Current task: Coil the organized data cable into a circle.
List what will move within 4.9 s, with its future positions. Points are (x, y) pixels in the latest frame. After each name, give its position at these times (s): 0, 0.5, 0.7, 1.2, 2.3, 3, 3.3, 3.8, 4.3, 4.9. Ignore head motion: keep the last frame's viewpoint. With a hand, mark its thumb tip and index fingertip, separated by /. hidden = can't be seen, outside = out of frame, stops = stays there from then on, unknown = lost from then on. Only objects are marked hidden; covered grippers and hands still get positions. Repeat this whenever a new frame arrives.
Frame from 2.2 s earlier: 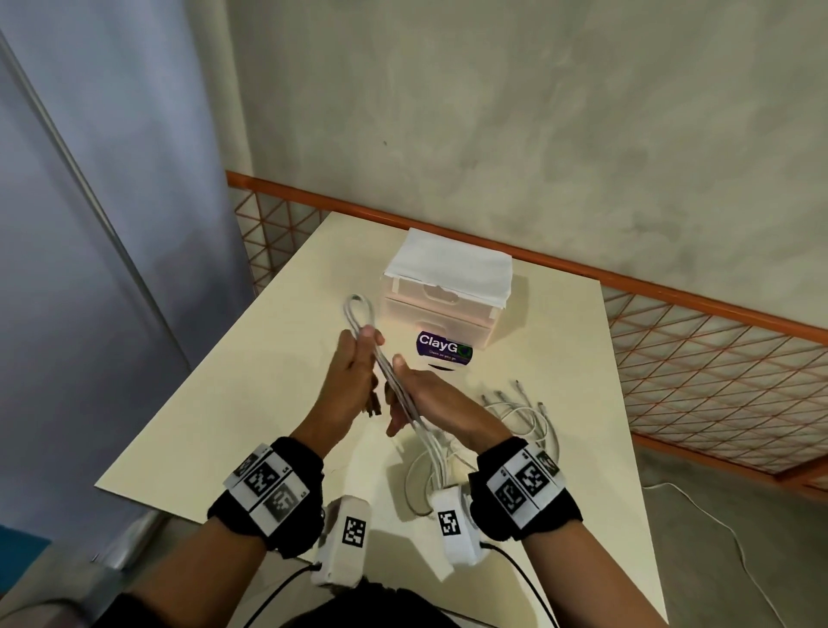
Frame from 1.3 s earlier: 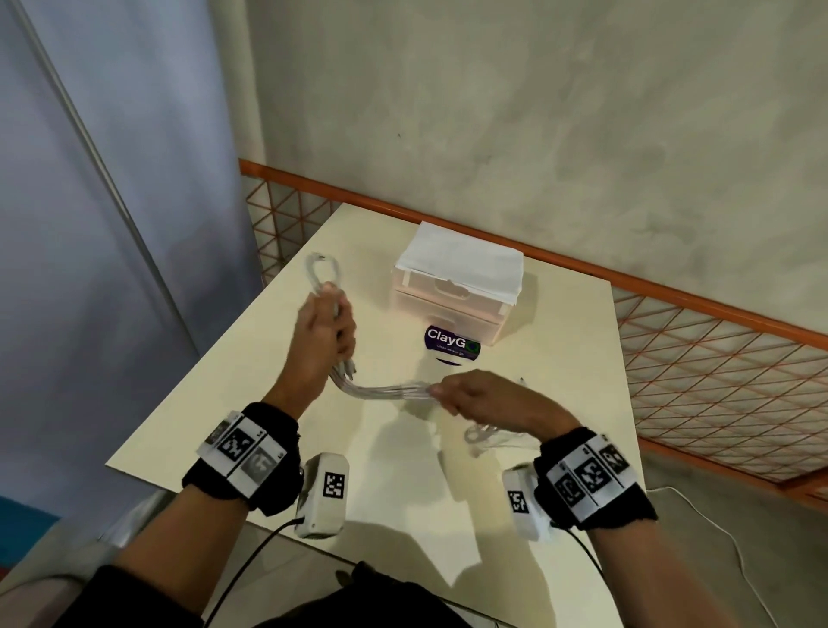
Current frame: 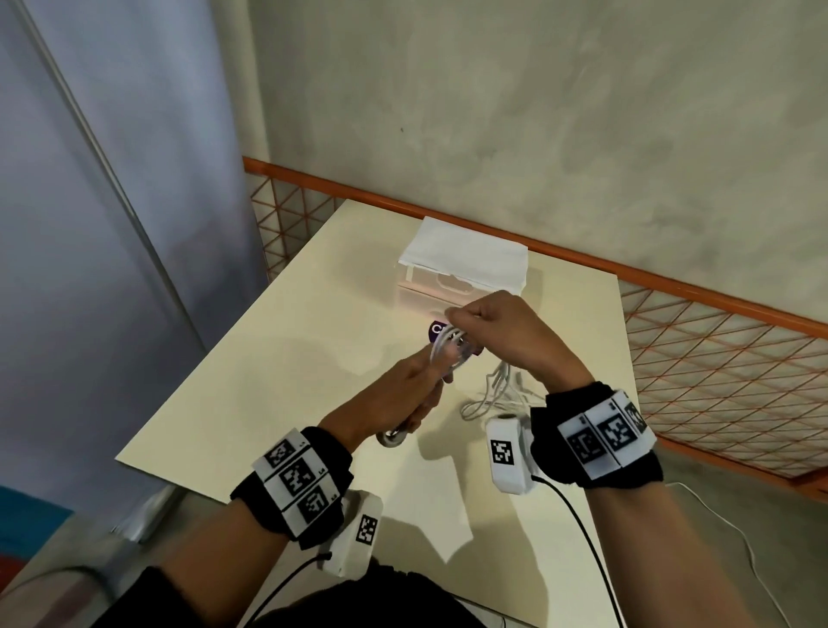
white data cable bundle: (430, 372) (408, 341) (412, 348) (417, 359) (369, 333) (353, 340) (329, 338) (380, 349) (400, 368) (406, 392)
left hand: (454, 338)/(452, 378) (412, 317)/(407, 349) (423, 321)/(417, 355) (438, 338)/(448, 342) (365, 298)/(375, 317) (363, 315)/(361, 333) (332, 303)/(330, 316) (400, 327)/(387, 354) (419, 345)/(435, 378) (438, 378)/(432, 403)
right hand: (446, 309)/(472, 345) (482, 318)/(459, 315) (476, 316)/(467, 287) (447, 317)/(432, 355) (380, 381)/(388, 385) (374, 402)/(376, 406) (388, 417)/(383, 441) (412, 376)/(436, 401) (415, 363)/(429, 379) (434, 376)/(468, 403)

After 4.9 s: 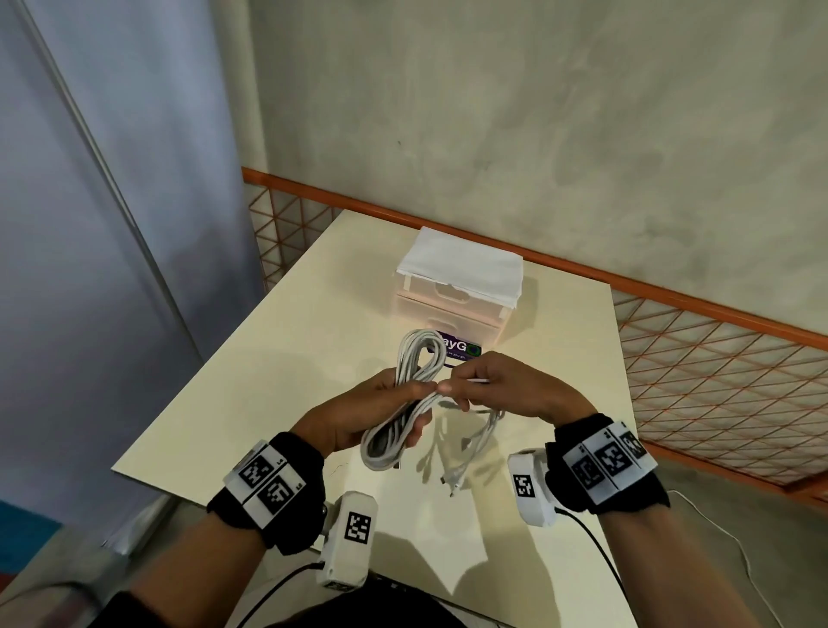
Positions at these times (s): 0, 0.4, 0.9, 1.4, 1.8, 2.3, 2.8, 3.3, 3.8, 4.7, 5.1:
white data cable bundle: (406, 399) (383, 383) (360, 376) (371, 402) (376, 384) (375, 389) (395, 399) (421, 413) (412, 398) (413, 382) (413, 392)
left hand: (437, 385)/(431, 410) (411, 369)/(396, 381) (387, 363)/(375, 375) (394, 393)/(388, 395) (404, 371)/(396, 384) (406, 374)/(393, 390) (407, 337)/(410, 407) (416, 351)/(432, 431) (434, 364)/(421, 406) (434, 352)/(434, 358) (445, 375)/(444, 393)
right hand: (434, 384)/(466, 410) (460, 370)/(473, 366) (456, 380)/(461, 396) (452, 363)/(444, 368) (458, 411)/(449, 359) (434, 394)/(443, 406) (426, 362)/(445, 390) (425, 350)/(439, 373) (469, 338)/(458, 348) (440, 340)/(420, 361) (439, 348)/(440, 352)

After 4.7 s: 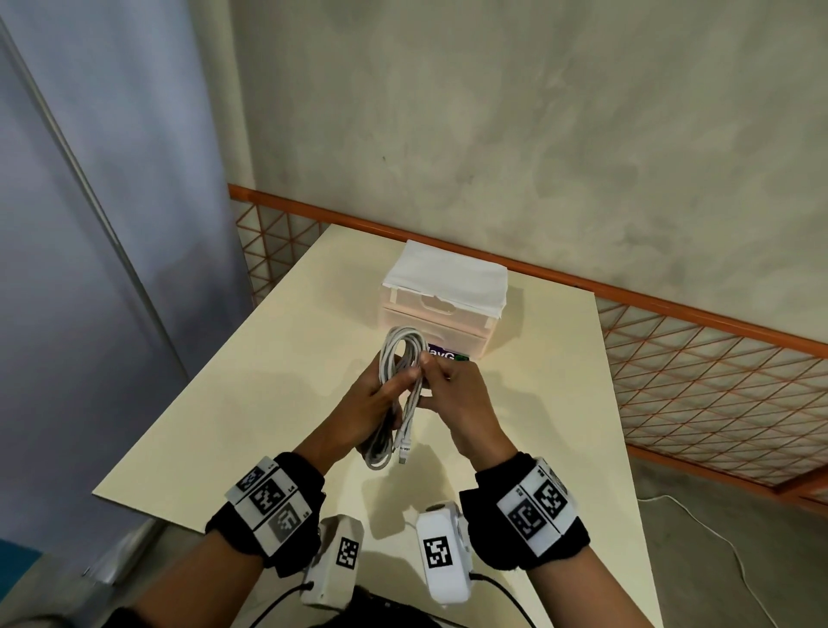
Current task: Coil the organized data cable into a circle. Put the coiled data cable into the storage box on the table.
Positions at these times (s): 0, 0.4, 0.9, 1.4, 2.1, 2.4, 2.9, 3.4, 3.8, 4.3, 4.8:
white data cable bundle: (397, 395) (398, 405) (401, 404) (430, 392) (439, 423) (453, 440) (477, 437) (466, 386) (482, 404) (450, 338) (437, 351)
translucent pink storage box drawer: (433, 333) (433, 333) (433, 333) (433, 333) (433, 333) (433, 333) (433, 333) (433, 333) (432, 331) (420, 350) (421, 347)
left hand: (417, 364)/(417, 371) (428, 387)/(428, 405) (428, 374)/(423, 405) (452, 366)/(453, 383) (437, 342)/(433, 354) (443, 366)/(439, 379) (465, 368)/(462, 385) (466, 335)/(472, 348) (423, 313)/(436, 330) (416, 355)/(420, 370) (415, 357)/(420, 370)
right hand: (423, 352)/(404, 374) (422, 360)/(424, 364) (428, 384)/(424, 406) (405, 443)/(412, 434) (421, 468)/(444, 470) (451, 469)/(471, 476) (464, 488)/(484, 463) (456, 406)/(467, 406) (468, 414)/(476, 418) (449, 349)/(447, 344) (438, 369)/(436, 357)

